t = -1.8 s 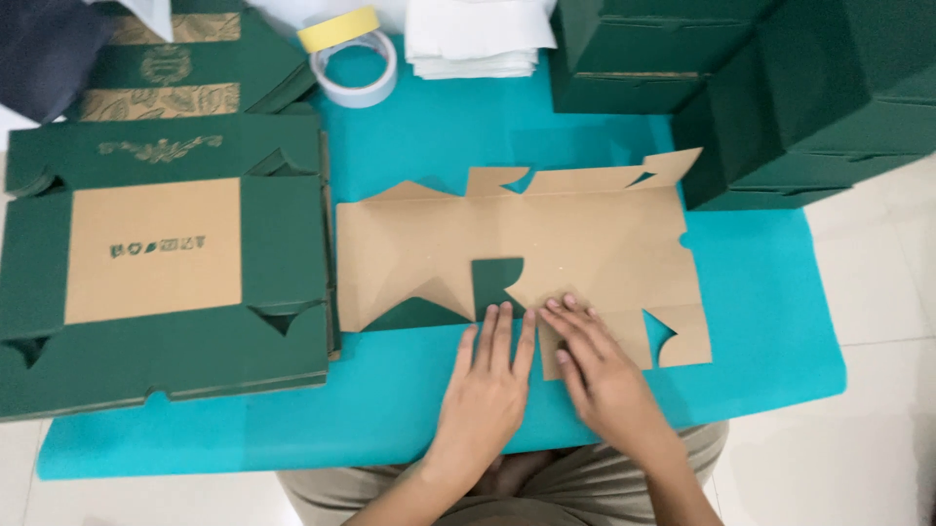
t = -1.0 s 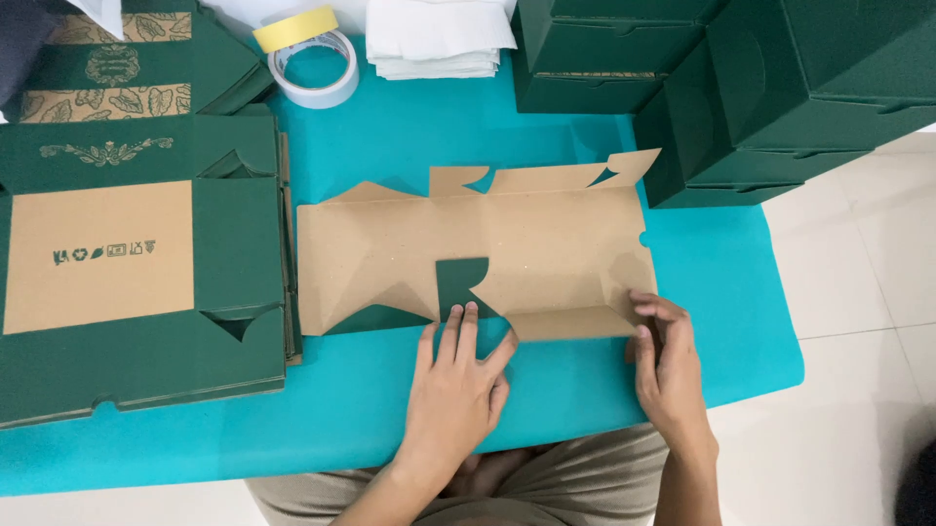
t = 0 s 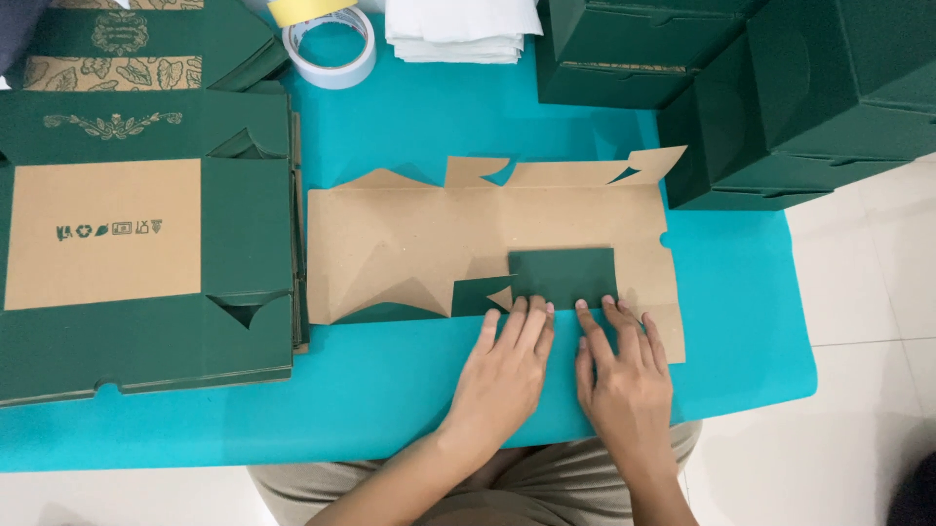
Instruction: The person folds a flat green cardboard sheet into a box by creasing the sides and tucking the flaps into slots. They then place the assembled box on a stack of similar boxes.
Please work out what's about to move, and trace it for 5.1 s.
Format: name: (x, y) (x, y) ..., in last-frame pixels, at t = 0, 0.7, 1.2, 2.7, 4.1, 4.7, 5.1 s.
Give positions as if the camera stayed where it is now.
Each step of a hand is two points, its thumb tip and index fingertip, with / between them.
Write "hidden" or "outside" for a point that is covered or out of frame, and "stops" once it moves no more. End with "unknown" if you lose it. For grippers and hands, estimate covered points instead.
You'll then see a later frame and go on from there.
left hand: (541, 349)/(546, 304) (564, 347)/(569, 306) (595, 360)/(622, 301) (593, 346)/(614, 306) (522, 308)/(520, 275) (548, 309)/(553, 303) (547, 304)/(545, 309)
right hand: (587, 340)/(580, 307) (646, 335)/(643, 302) (674, 348)/(690, 312) (637, 291)/(692, 255) (666, 307)/(659, 303) (648, 290)/(656, 309) (642, 291)/(646, 304)

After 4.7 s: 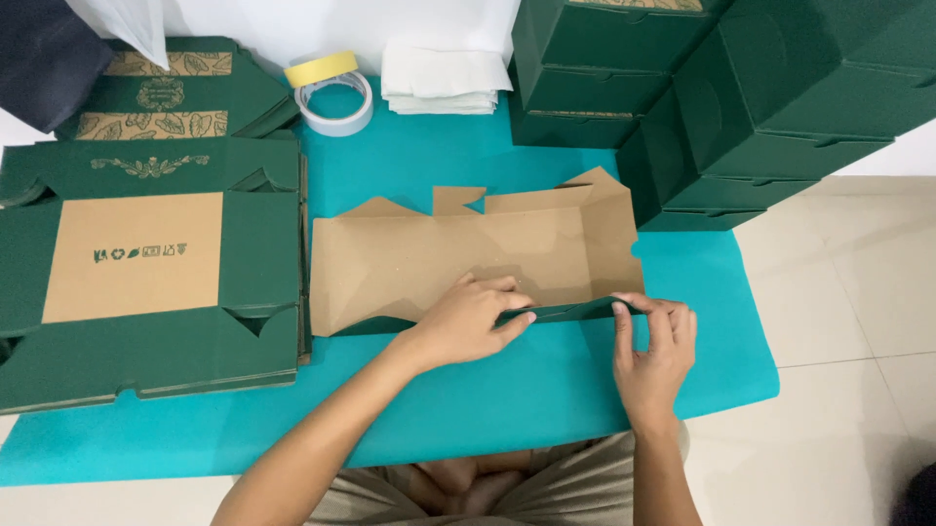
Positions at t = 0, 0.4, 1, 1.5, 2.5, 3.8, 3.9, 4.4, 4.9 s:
green cardboard folding box: (483, 259) (481, 257) (474, 257) (486, 262) (463, 264) (448, 257) (448, 257) (461, 254) (471, 251)
left hand: (530, 319)/(535, 316) (529, 315)/(528, 322) (529, 314)/(530, 321) (465, 329)/(454, 320) (479, 335)/(477, 329) (450, 332)/(478, 325) (455, 341)/(480, 332) (480, 322)/(496, 322) (493, 346)/(505, 321)
right hand: (615, 297)/(622, 313) (610, 299)/(615, 310) (586, 303)/(585, 294) (590, 315)/(583, 297) (541, 325)/(532, 321) (542, 328)/(534, 334) (540, 326)/(532, 330) (537, 326)/(521, 321) (547, 334)/(528, 327)

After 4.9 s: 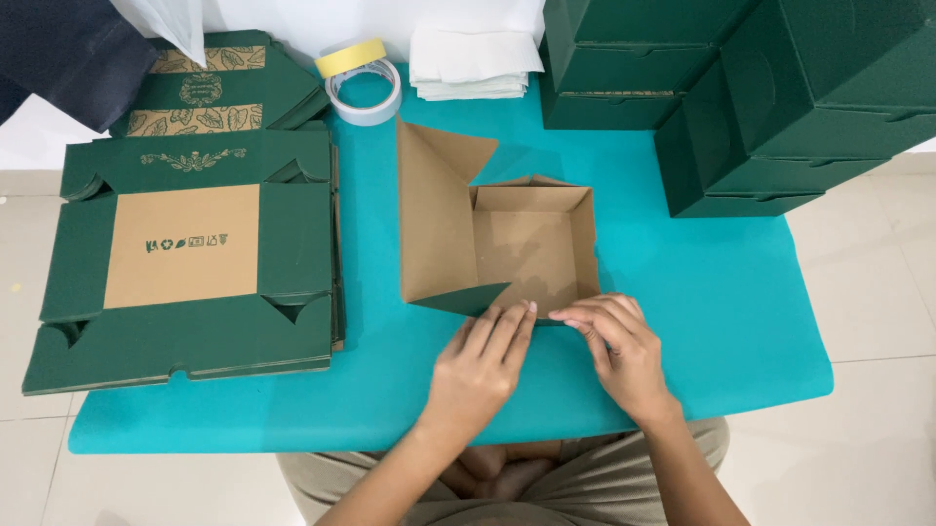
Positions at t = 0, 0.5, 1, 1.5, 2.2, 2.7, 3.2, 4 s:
green cardboard folding box: (497, 238) (506, 239) (506, 225) (540, 243) (542, 251) (547, 252) (549, 253) (539, 250)
left hand: (519, 333)/(532, 309) (514, 392)/(498, 346) (416, 294)/(443, 266) (459, 208)/(471, 204) (486, 375)/(477, 369) (493, 377)/(478, 369) (494, 374)/(478, 374) (493, 367)/(481, 370)
right hand: (575, 323)/(555, 315) (628, 153)/(580, 140) (685, 270)/(588, 249) (568, 428)/(515, 348) (530, 351)/(529, 331) (552, 334)/(559, 333) (542, 333)/(550, 332) (524, 341)/(513, 338)

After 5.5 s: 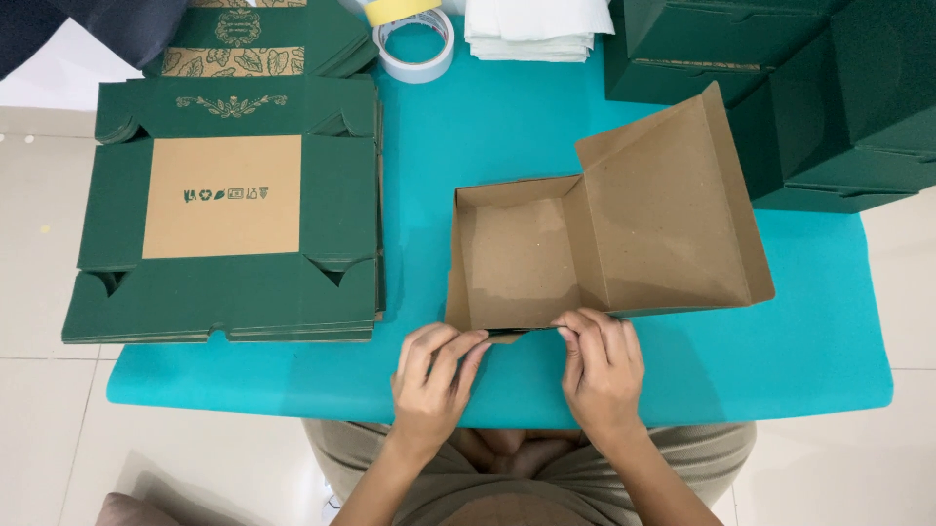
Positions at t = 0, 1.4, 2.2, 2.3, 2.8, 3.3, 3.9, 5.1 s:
green cardboard folding box: (585, 237) (589, 227) (562, 243) (553, 253) (566, 257) (566, 263) (571, 272) (567, 292)
left hand: (485, 343)/(480, 332) (518, 350)/(535, 319) (454, 341)/(444, 283) (476, 337)/(450, 275) (502, 223)/(445, 121) (453, 214)/(485, 147) (487, 230)/(485, 176) (467, 329)/(484, 290)
right hand: (568, 329)/(560, 323) (558, 334)/(557, 321) (641, 321)/(630, 264) (634, 314)/(617, 261) (680, 218)/(715, 127) (699, 213)/(690, 159) (630, 232)/(696, 182) (657, 322)/(641, 304)

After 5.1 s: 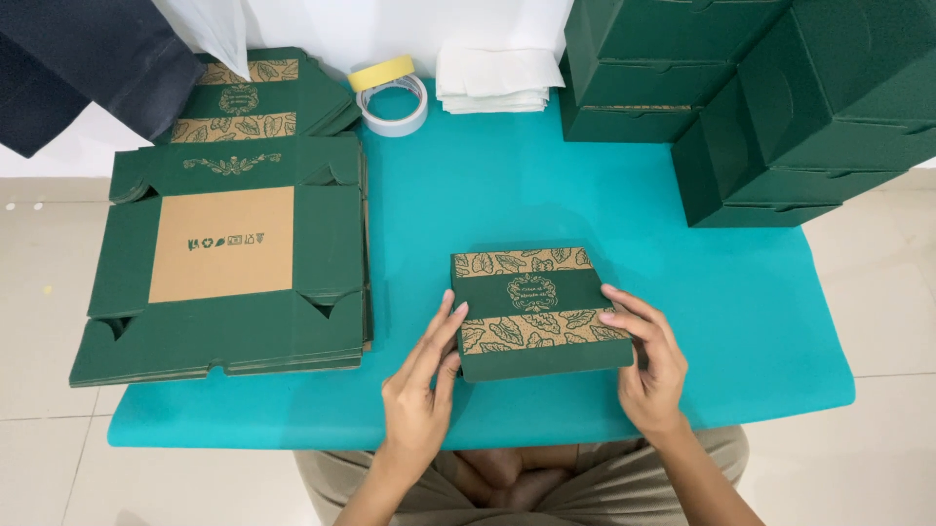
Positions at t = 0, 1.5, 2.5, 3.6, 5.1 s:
green cardboard folding box: (537, 310) (527, 305) (527, 305) (524, 301) outside
left hand: (449, 350)/(461, 312) (475, 370)/(474, 329) (466, 370)/(474, 326) (503, 286)/(496, 229) outside
right hand: (621, 333)/(605, 317) (600, 358)/(579, 341) (615, 359)/(583, 334) (534, 288)/(548, 237) (738, 15)/outside

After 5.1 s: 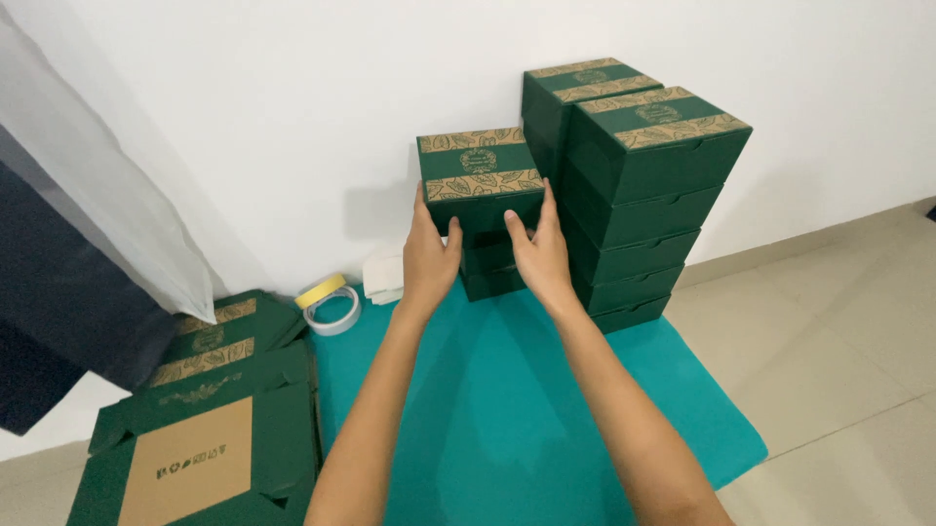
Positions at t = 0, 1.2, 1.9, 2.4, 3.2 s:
green cardboard folding box: (481, 183) (493, 158) (487, 164) hidden hidden
left hand: (457, 219)/(418, 179) (469, 199)/(444, 173) (347, 393)/(348, 357) (184, 511)/(211, 486) outside/(278, 495)
right hand: (506, 221)/(545, 186) (490, 222)/(519, 180) (470, 392)/(467, 342) (472, 486)/(457, 472) (467, 512)/(454, 499)

